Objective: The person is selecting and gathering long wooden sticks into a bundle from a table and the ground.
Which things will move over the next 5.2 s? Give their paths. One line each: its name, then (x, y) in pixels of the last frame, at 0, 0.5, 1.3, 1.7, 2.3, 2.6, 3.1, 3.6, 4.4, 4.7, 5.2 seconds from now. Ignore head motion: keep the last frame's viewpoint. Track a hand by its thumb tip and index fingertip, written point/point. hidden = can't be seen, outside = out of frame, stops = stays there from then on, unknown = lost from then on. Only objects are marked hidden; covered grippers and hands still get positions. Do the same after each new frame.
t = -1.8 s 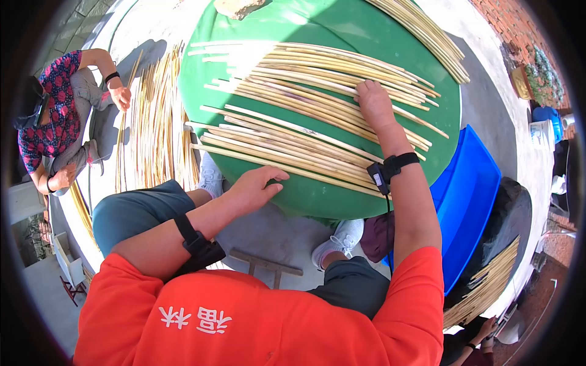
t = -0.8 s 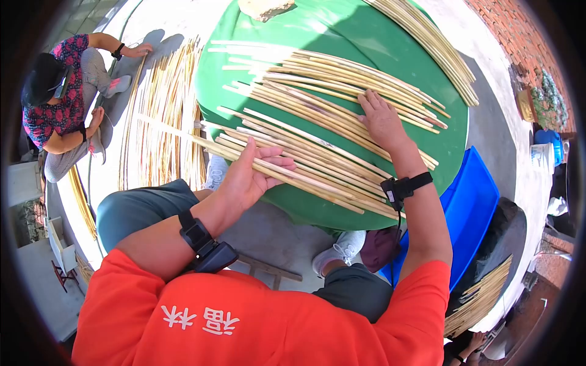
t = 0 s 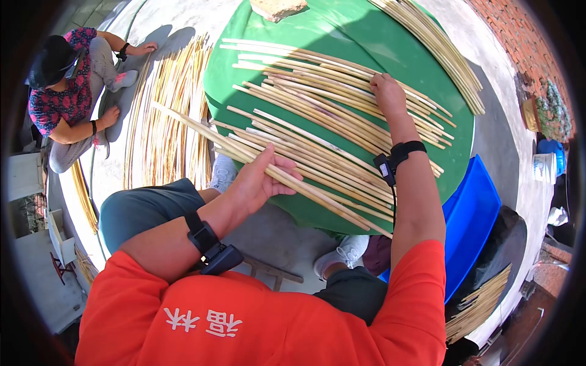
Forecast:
first bundle of pale wooden sticks: (272, 170) (271, 173) (274, 176) (277, 176) (270, 157) (246, 131) (158, 103) (154, 161) (142, 141) (130, 113) hidden
left hand: (268, 142)/(293, 163) (271, 147)/(292, 167) (275, 151)/(293, 171) (277, 151)/(294, 170) (275, 137)/(303, 142) (225, 95)/(244, 113) (110, 67)/(123, 57) (149, 148)/(153, 148) (140, 128)/(144, 125) (104, 111)/(120, 100) (318, 149)/(341, 124)
right hand: (373, 83)/(374, 80) (373, 82)/(377, 77) (376, 97)/(378, 94) (378, 100)/(379, 98) (296, 156)/(295, 145) (341, 176)/(346, 145) (326, 296)/(338, 245) outside/(244, 358) (283, 304)/(281, 288) (283, 318)/(288, 305) (453, 232)/(445, 220)

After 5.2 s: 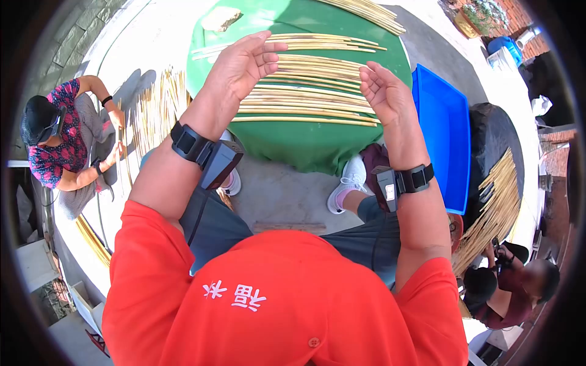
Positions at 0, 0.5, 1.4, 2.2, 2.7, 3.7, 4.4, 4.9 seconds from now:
small bunch of thin wooden sticks: hidden hidden hidden (286, 100) (257, 53) (199, 28) (188, 37) (200, 42)
left hand: (264, 33)/(273, 31) (226, 26)/(237, 24) (207, 22)/(216, 21) (214, 26)/(225, 23) (254, 44)/(258, 33) (213, 19)/(218, 11) (200, 27)/(204, 21) (212, 35)/(216, 28)
right hand: (377, 62)/(369, 62) (307, 105)/(305, 105) (302, 111)/(312, 97) (300, 99)/(299, 97) (281, 53)/(274, 48) (304, 97)/(304, 90) (306, 78)/(306, 76) (303, 73)/(303, 67)

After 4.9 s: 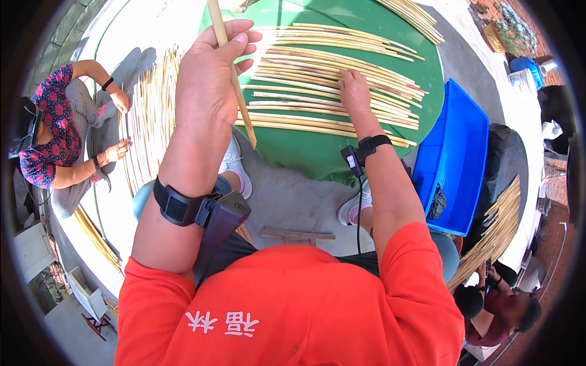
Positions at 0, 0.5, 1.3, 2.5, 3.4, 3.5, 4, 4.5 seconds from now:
small bunch of thin wooden sticks: (223, 41) (225, 43) (229, 46) (272, 47) (133, 55) (102, 64) (100, 141) (151, 160)
right hand: (339, 78)/(340, 71) (340, 83)/(343, 73) (343, 69)/(345, 64) (346, 83)/(346, 78) (403, 62)/(411, 55) (389, 83)/(390, 80) (357, 100)/(358, 91) (360, 101)/(359, 91)

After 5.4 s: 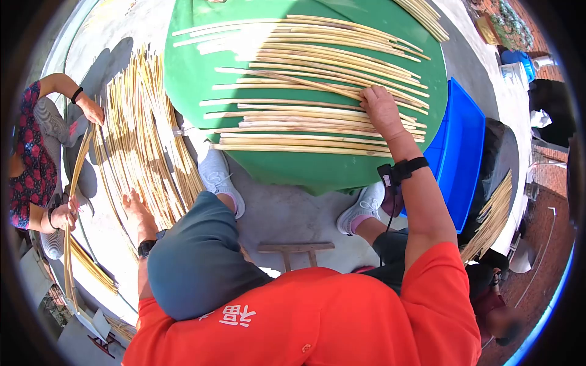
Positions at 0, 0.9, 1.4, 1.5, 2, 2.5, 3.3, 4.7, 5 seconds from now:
bundle of long yellowish wooden sticks: (334, 89) (271, 135) (260, 135) (260, 134) (273, 127) (202, 78) (223, 106) (196, 80) (183, 86)
left hand: (134, 182)/(131, 179) (267, 135)/(271, 130) (265, 140)/(272, 131) (261, 135)/(269, 130) (269, 134)/(280, 123) (183, 91)/(179, 86) (224, 116)/(208, 113) (189, 98)/(179, 106) (186, 99)/(178, 103)
right hand: (363, 101)/(362, 93) (366, 93)/(366, 91) (349, 63)/(350, 61) (350, 64)/(351, 61) (305, 132)/(304, 121) (393, 78)/(393, 74) (342, 69)/(347, 47) (343, 62)/(340, 56) (337, 61)/(338, 55)

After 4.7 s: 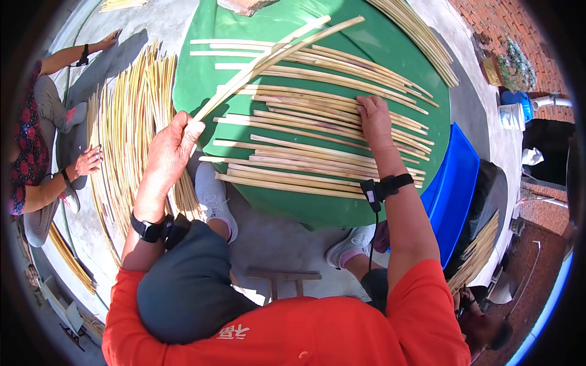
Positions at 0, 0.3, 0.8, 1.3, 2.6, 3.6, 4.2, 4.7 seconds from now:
bundle of long yellowish wooden sticks: (212, 102) (197, 108) (224, 123) (181, 113) (182, 115) (177, 109) (309, 147) (532, 277)
left hand: (203, 123)/(189, 128) (199, 124)/(189, 126) (212, 143)/(206, 132) (187, 127)/(182, 123) (188, 128)/(188, 122) (177, 124)/(173, 122) (330, 170)/(311, 135) (523, 290)/(536, 261)
right hand: (359, 104)/(358, 97) (356, 104)/(358, 99) (317, 112)/(320, 96) (369, 104)/(371, 94) (359, 69)/(357, 66) (354, 66)/(356, 63) (395, 187)/(420, 173) unknown

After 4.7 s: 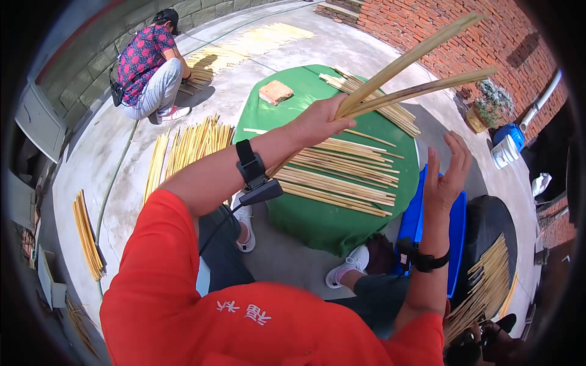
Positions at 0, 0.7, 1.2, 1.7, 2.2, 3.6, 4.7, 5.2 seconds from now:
bundle of long yellowish wooden sticks: (343, 112) (291, 122) (267, 124) (294, 129) (269, 120) (256, 109) (245, 111) (283, 119)
single long wooden stick: hidden hidden hidden hidden hidden (329, 146) (323, 144) (336, 126)
left hand: (356, 121)/(348, 111) (298, 99)/(303, 102) (275, 92)/(276, 104) (315, 128)/(313, 132) (260, 74)/(275, 87) (257, 84)/(259, 90) (244, 88)/(248, 94) (300, 111)/(299, 117)
right hand: (421, 148)/(437, 132) (334, 173)/(307, 175) (329, 172)/(308, 175) (284, 172)/(300, 160) (310, 185)/(303, 188) (331, 156)/(340, 148) (331, 145)/(332, 144) (345, 125)/(338, 118)

